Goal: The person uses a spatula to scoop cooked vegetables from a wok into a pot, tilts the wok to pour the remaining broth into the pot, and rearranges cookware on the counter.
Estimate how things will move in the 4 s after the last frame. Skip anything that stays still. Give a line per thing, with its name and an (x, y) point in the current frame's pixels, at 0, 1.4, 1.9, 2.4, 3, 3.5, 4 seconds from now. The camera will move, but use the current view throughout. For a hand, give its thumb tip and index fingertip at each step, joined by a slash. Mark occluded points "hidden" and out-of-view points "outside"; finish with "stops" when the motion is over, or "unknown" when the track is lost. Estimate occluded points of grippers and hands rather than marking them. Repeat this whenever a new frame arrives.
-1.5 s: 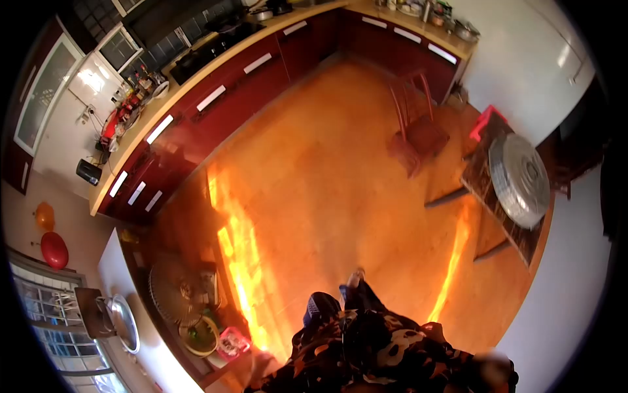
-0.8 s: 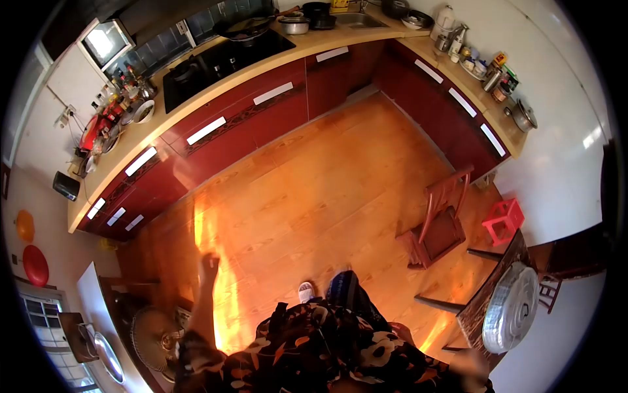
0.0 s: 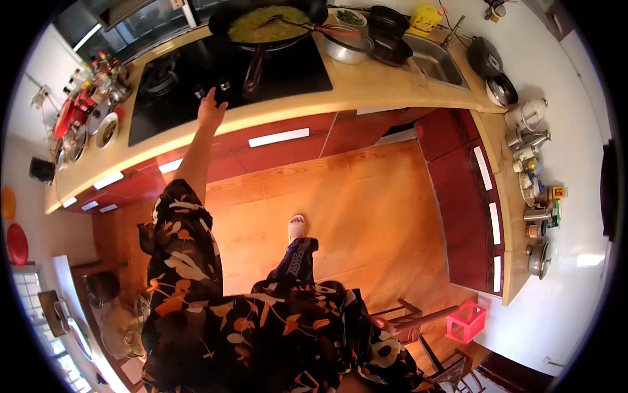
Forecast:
steel pot with black rim: (348, 44) (348, 44) (353, 45) (384, 66) (452, 37) (436, 33) (385, 85)
left hand: (226, 105)/(214, 88) (259, 102)/(227, 101) (300, 117)/(292, 112) (378, 85)/(375, 85) (446, 47)/(445, 43) (431, 44)/(429, 46) (381, 108)/(381, 110)
right hand: (379, 315)/(379, 313) (379, 54)/(376, 53) (373, 52)/(373, 53) (413, 84)/(412, 83) (451, 129)/(447, 129) (464, 98)/(460, 95) (355, 40)/(341, 30)

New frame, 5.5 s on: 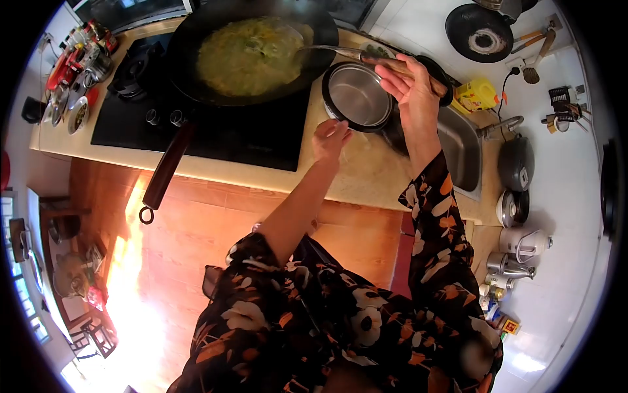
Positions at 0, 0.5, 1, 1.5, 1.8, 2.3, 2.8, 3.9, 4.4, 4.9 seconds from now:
metal spatula with wooden handle: (353, 54) (371, 48) (391, 61) (456, 107) (431, 148) (429, 83) (332, 69) (383, 78) (449, 121) (413, 146)
left hand: (343, 123)/(339, 123) (230, 178)/(203, 145) (221, 183)/(203, 144) stops
right hand: (413, 60)/(398, 59) (442, 58)/(425, 53) (464, 81)/(448, 74) (517, 153)/(505, 140) (464, 183)/(459, 172) (485, 164)/(473, 146) (366, 79)/(358, 75) (456, 111)/(439, 100) (504, 168)/(492, 155) (421, 207)/(421, 197)

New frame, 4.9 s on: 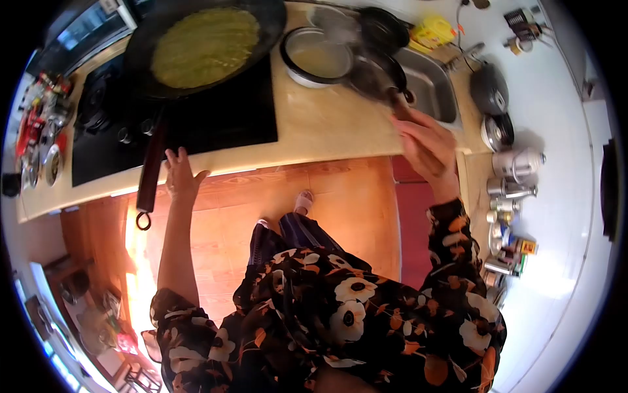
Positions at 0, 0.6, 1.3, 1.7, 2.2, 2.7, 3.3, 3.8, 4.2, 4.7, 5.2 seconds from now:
metal spatula with wooden handle: (383, 79) (272, 15) (294, 20) (335, 21) (412, 42) (375, 83) (298, 31) (280, 43) (299, 24) (339, 21) (400, 56)
right hand: (409, 130)/(405, 120) (300, 23)/(294, 20) (362, 18)/(350, 18) (408, 30)/(394, 26) (481, 73)/(468, 64) (409, 112)/(405, 105) (337, 52)/(329, 45) (347, 31)/(332, 32) (378, 23)/(362, 21) (420, 33)/(404, 28) (462, 77)/(448, 70)

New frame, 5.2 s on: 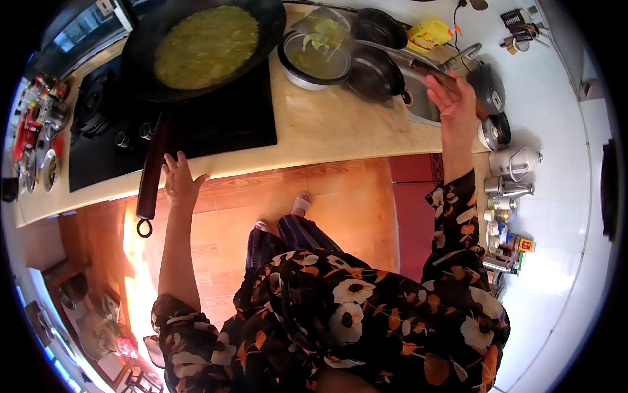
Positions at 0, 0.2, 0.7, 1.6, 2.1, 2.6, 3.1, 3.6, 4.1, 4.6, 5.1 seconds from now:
metal spatula with wooden handle: (400, 59) (388, 78) (340, 33) (280, 28) (320, 26) (404, 38) (383, 82) (386, 43) (272, 45) (320, 22) (386, 30)
right hand: (462, 80)/(448, 73) (427, 97)/(420, 89) (380, 78)/(372, 69) (344, 22)/(330, 23) (393, 30)/(379, 27) (477, 65)/(463, 58) (412, 111)/(409, 102) (441, 103)/(430, 89) (333, 39)/(321, 38) (403, 27)/(386, 24) (458, 57)/(443, 50)

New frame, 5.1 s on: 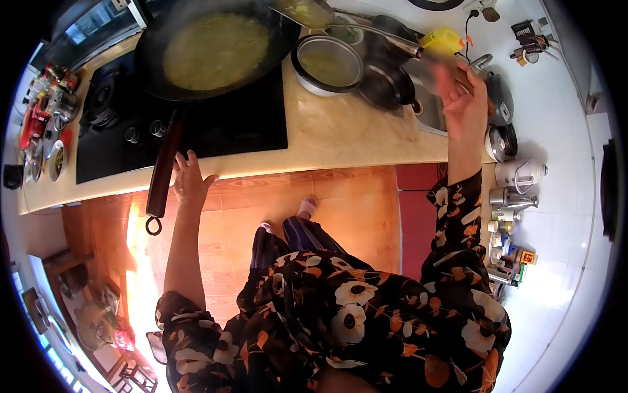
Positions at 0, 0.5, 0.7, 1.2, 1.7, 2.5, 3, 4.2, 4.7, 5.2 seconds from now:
metal spatula with wooden handle: (400, 41) (398, 90) (394, 91) (294, 36) (317, 31) (407, 34) (419, 74) (296, 39) (323, 29) (392, 33)
right hand: (470, 72)/(456, 63) (436, 121)/(432, 112) (414, 141)/(413, 133) (332, 48)/(325, 44) (388, 30)/(373, 30) (480, 62)/(466, 55) (476, 94)/(463, 86) (357, 31)/(344, 32) (397, 30)/(381, 28) (464, 56)/(449, 48)

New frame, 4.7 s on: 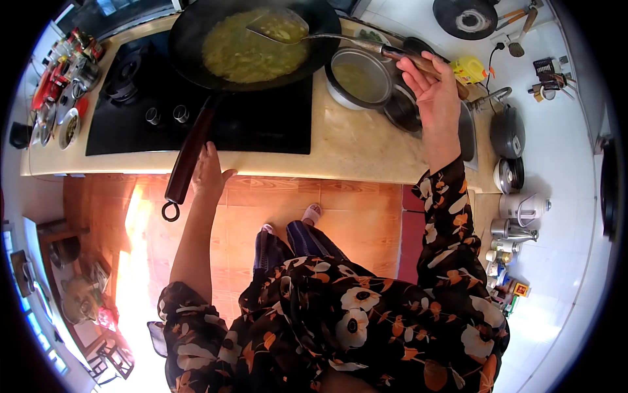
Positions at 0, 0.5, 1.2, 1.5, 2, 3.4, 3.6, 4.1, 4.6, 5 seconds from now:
metal spatula with wooden handle: (369, 45) (430, 60) (421, 109) (445, 94) (333, 33) (439, 72) (455, 87) (425, 112) (434, 110) (358, 61)
right hand: (438, 59)/(422, 54) (493, 92)/(480, 83) (444, 158)/(443, 150) (470, 153)/(465, 140) (366, 45)/(359, 42) (501, 107)/(489, 98) (511, 122)/(500, 113) (460, 145)/(453, 138) (455, 165)/(455, 154) (406, 92)/(397, 84)

